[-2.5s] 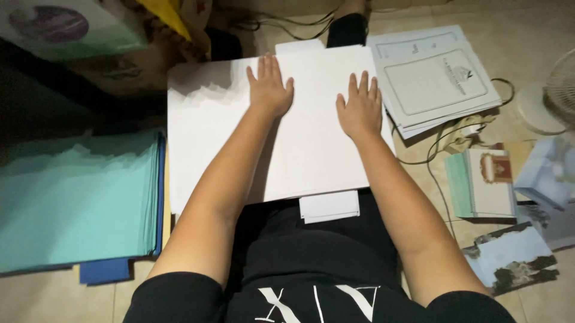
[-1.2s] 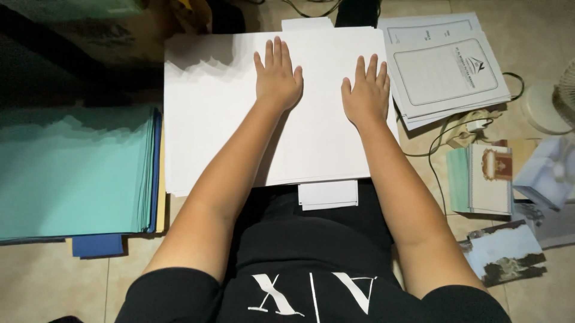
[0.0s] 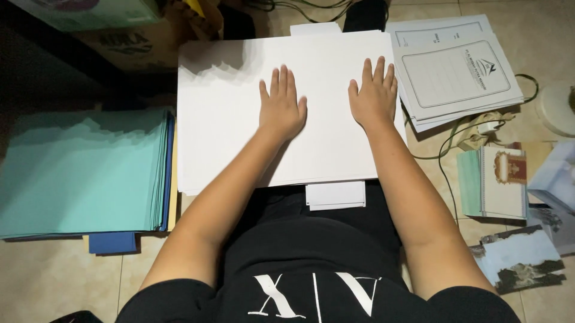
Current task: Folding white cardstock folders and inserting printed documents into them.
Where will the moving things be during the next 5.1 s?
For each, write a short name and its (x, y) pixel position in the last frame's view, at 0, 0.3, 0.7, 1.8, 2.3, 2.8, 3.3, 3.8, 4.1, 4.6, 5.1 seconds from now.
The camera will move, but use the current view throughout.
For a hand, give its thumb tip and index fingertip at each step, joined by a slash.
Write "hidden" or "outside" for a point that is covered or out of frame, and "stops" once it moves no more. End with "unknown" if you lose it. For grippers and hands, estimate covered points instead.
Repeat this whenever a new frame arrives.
left hand: (303, 99)/(286, 72) (307, 117)/(292, 88) (299, 56)/(284, 31) (285, 97)/(275, 74) (285, 95)/(277, 72) (286, 95)/(277, 72) (282, 97)/(277, 72) (284, 96)/(277, 72) (287, 94)/(278, 73) (288, 94)/(279, 73) (289, 96)/(283, 73)
right hand: (354, 83)/(370, 62) (355, 84)/(371, 63) (354, 83)/(369, 62) (300, 55)/(302, 32) (350, 64)/(367, 44) (302, 75)/(309, 49) (293, 86)/(293, 60) (287, 94)/(283, 68) (289, 91)/(287, 66) (294, 87)/(293, 64) (296, 79)/(300, 56)

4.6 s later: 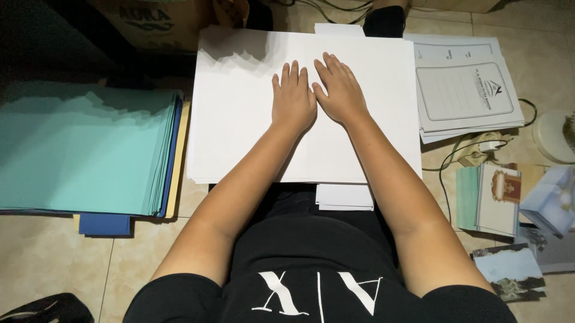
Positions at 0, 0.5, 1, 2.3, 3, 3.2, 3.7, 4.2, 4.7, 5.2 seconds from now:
left hand: (309, 91)/(301, 70) (310, 93)/(305, 70) (323, 150)/(319, 118) (320, 103)/(314, 78) (322, 97)/(306, 71) (322, 99)/(308, 71) (323, 97)/(311, 71) (327, 96)/(315, 70) stops
right hand: (316, 85)/(318, 62) (318, 77)/(324, 55) (376, 62)/(392, 46) (326, 80)/(339, 57) (367, 102)/(388, 81) (363, 81)/(385, 60) (338, 109)/(341, 85) (445, 124)/(440, 117) (421, 129)/(430, 121) (426, 131)/(432, 120)

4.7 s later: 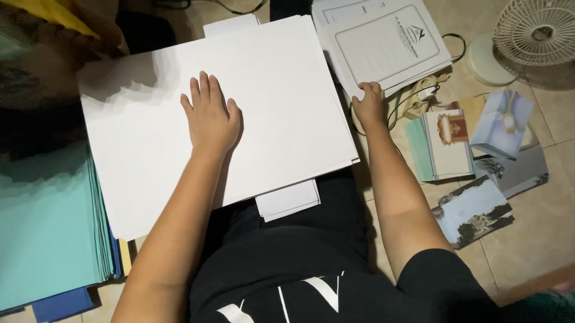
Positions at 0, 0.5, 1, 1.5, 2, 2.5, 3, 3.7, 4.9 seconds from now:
white cardstock folder with house logo: (387, 45) (387, 44) (384, 46) (383, 44) (384, 45) (384, 44) (384, 45) (382, 48) (321, 74)
left hand: (231, 102)/(213, 80) (230, 101)/(212, 79) (231, 101)/(213, 80) (230, 101)/(211, 79) (229, 101)/(211, 80) (230, 101)/(211, 79) (229, 101)/(211, 79) (230, 102)/(211, 80) (215, 108)/(216, 90)
right hand: (353, 98)/(360, 88) (358, 99)/(361, 86) (370, 89)/(368, 87) (367, 93)/(373, 86) (369, 96)/(371, 92) (362, 98)/(360, 101) (364, 94)/(366, 95) (365, 101)/(366, 104) (363, 127)/(373, 106)

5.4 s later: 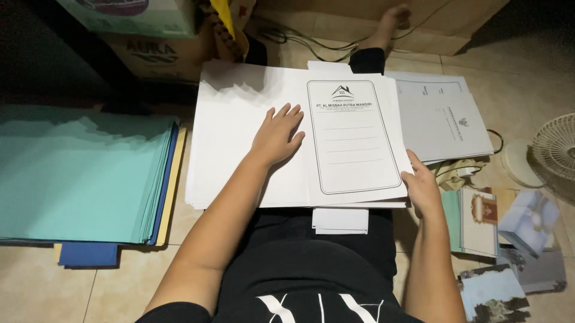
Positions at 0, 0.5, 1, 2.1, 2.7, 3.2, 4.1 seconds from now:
white cardstock folder with house logo: (354, 136) (353, 137) (350, 137) (356, 122) (292, 131) stops
left hand: (304, 133)/(301, 114) (307, 137)/(302, 114) (307, 139)/(301, 114) (296, 132)/(298, 114) (182, 74)/(212, 68) (288, 137)/(279, 115) (275, 115)/(268, 98)
right hand: (403, 174)/(408, 150) (402, 180)/(408, 154) (397, 178)/(405, 157) (414, 168)/(406, 150) (288, 173)/(294, 145) (292, 171)/(292, 146) (283, 140)/(292, 117)

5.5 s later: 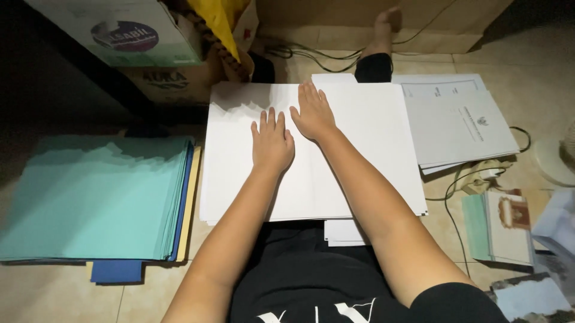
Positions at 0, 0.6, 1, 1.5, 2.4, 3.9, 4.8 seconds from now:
left hand: (287, 132)/(281, 115) (285, 131)/(280, 115) (282, 129)/(280, 114) (283, 130)/(281, 113) (321, 175)/(319, 152) (303, 169)/(301, 147) (326, 176)/(325, 154)
right hand: (291, 107)/(302, 88) (291, 134)/(302, 111) (290, 112)/(302, 93) (293, 138)/(303, 115) (362, 118)/(381, 105) (296, 107)/(304, 88) (370, 106)/(384, 95)

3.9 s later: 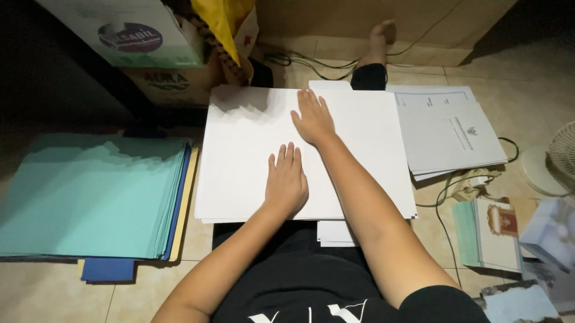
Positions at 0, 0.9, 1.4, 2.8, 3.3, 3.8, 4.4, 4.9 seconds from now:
left hand: (298, 170)/(296, 150) (320, 178)/(319, 158) (317, 154)/(310, 135) (293, 137)/(286, 121) (287, 139)/(286, 122) (313, 127)/(309, 110) (300, 134)/(301, 119) (287, 128)/(282, 111)
right hand: (292, 111)/(301, 94) (364, 113)/(377, 103) (361, 114)/(376, 104) (296, 135)/(296, 115) (301, 107)/(310, 90) (358, 114)/(378, 105) (350, 115)/(369, 105) (288, 128)/(292, 107)

